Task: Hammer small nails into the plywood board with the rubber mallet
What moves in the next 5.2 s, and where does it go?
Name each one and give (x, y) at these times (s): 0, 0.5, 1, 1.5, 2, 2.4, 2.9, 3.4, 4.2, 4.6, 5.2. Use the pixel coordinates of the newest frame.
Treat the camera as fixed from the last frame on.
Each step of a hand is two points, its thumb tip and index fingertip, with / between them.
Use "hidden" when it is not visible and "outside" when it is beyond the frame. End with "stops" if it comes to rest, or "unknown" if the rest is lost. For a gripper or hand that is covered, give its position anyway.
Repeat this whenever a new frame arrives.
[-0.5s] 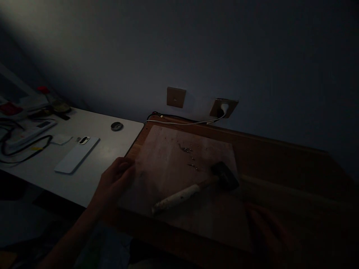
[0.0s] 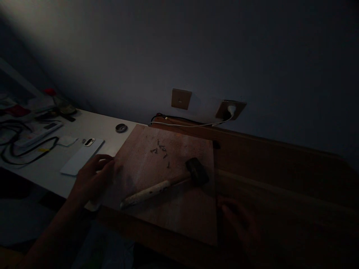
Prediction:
rubber mallet with white handle: (169, 183) (169, 183) (169, 183) (241, 203) (272, 214) (303, 225) (305, 224) (298, 200) (285, 196) (290, 200) (296, 204)
plywood board: (165, 178) (212, 191) (223, 190) stops
small metal nail: hidden hidden (241, 182) (241, 182) (245, 171) (248, 164) (251, 155) (250, 155) (249, 152) hidden hidden
left hand: (114, 162)/(112, 162) (158, 182)/(158, 179) (171, 185)/(173, 175) (218, 231)/(217, 219) (239, 184)/(246, 186) (247, 174)/(251, 176) (246, 158)/(250, 158) (246, 159)/(251, 158) (248, 161)/(255, 152) (235, 159)/(243, 158) (221, 157)/(227, 161)
right hand: (222, 203)/(218, 203) (292, 221)/(284, 226) (302, 229)/(295, 228) (254, 229)/(251, 214) unknown

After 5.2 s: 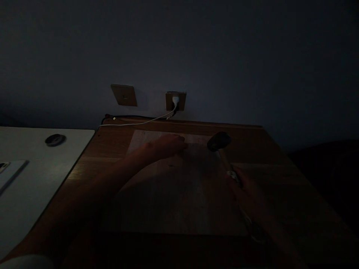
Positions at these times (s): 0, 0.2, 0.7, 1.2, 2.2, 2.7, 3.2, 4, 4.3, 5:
rubber mallet with white handle: (232, 175) (231, 174) (233, 174) (221, 168) (220, 168) (220, 169) (211, 168) (207, 168) stops
left hand: (175, 149)/(181, 152) (180, 149)/(183, 152) (190, 145)/(195, 144) (189, 146)/(196, 139) (181, 149)/(186, 150) (182, 145)/(187, 145) (183, 146)/(187, 137) (169, 153)/(173, 156) (174, 145)/(179, 145) (175, 144)/(177, 144)
right hand: (223, 174)/(222, 169) (223, 173)/(222, 169) (224, 173)/(223, 170) (213, 167)/(212, 164) (212, 168)/(212, 165) (212, 169)/(211, 166) (204, 167)/(204, 163) (200, 166)/(199, 162) stops

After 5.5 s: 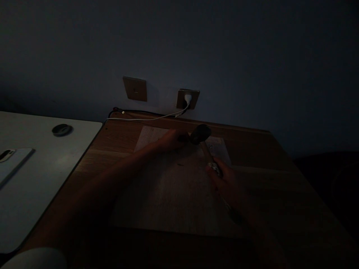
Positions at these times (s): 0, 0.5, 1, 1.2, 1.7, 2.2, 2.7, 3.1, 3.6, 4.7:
rubber mallet with white handle: (213, 166) (208, 166) (211, 166) (212, 165) (212, 165) (203, 162) (204, 162) (208, 162) (200, 162) (197, 162)
left hand: (185, 144)/(188, 142) (184, 145)/(190, 134) (174, 147)/(180, 145) (173, 149)/(176, 152) (175, 141)/(180, 141) (177, 142)/(183, 131) (177, 156)/(182, 156) (169, 138)/(174, 137) (171, 141)/(175, 141) (160, 147)/(168, 148)
right hand: (206, 165)/(203, 162) (202, 165)/(199, 161) (203, 165)/(202, 161) (205, 165)/(203, 160) (204, 165)/(202, 161) (195, 162)/(194, 157) (196, 161)/(195, 158) (200, 163)/(198, 160) (193, 162)/(191, 159) (190, 163)/(188, 158)

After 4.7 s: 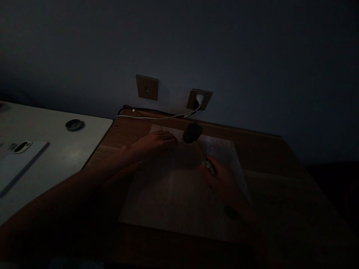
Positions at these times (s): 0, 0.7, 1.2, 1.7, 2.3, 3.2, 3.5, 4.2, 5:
rubber mallet with white handle: (207, 164) (208, 163) (209, 163) (209, 163) (209, 163) (197, 159) (197, 158) (207, 161) (199, 160)
small metal nail: (189, 165) (189, 165) (189, 165) (189, 165) (189, 165) (189, 165) (182, 155) (167, 134) (170, 134)
left hand: (170, 146)/(178, 148) (171, 137)/(175, 137) (173, 136)/(177, 137) (172, 137)/(176, 138) (174, 139)/(177, 139) (173, 140)/(176, 128) (180, 160)/(180, 160) (163, 137)/(169, 140) (167, 138)/(170, 137)
right hand: (200, 164)/(197, 159) (202, 163)/(199, 159) (202, 164)/(198, 159) (202, 163)/(198, 160) (202, 164)/(199, 161) (190, 160)/(187, 156) (191, 161)/(187, 154) (200, 162)/(197, 158) (192, 161)/(189, 155)

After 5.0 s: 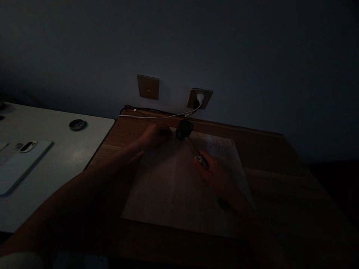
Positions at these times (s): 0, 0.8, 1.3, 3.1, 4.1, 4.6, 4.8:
rubber mallet with white handle: (200, 158) (191, 155) (210, 170) (196, 178) stops
plywood board: (190, 175) (190, 175) (190, 175) (277, 188) (188, 181) stops
small metal nail: (171, 133) (165, 129) hidden hidden (162, 138) hidden hidden
left hand: (168, 138)/(171, 137) (167, 139)/(170, 127) (167, 138)/(171, 132) (248, 198)/(251, 187) (160, 143)/(162, 138) (166, 128)/(166, 129) (166, 127)/(167, 129)
right hand: (193, 160)/(190, 154) (184, 157)/(181, 156) (204, 161)/(200, 163) (341, 209)/(331, 212) (227, 149)/(224, 149) (224, 133)/(220, 135) (216, 131)/(215, 140)

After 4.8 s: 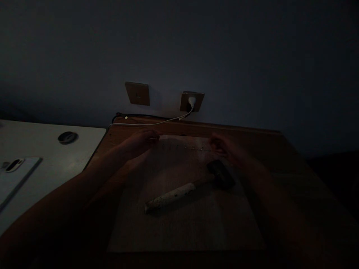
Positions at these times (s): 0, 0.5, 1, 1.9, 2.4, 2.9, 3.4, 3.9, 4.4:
plywood board: (185, 188) (185, 188) (185, 188) (185, 188) (185, 188) (185, 188) (185, 188) (184, 189) (139, 186)
left hand: (158, 134)/(160, 136) (165, 141)/(162, 144) (167, 138)/(164, 142) (167, 137)/(166, 144) (180, 137)/(178, 142) (179, 142)/(184, 154) (178, 156)/(184, 155) (126, 195)/(130, 181) (70, 182)/(65, 181)
right hand: (210, 135)/(210, 144) (203, 140)/(203, 143) (193, 148)/(197, 150) (188, 135)/(195, 140) (196, 137)/(203, 141) (178, 154)/(169, 154) (222, 154)/(217, 147) (239, 192)/(238, 185) (189, 192)/(190, 183)

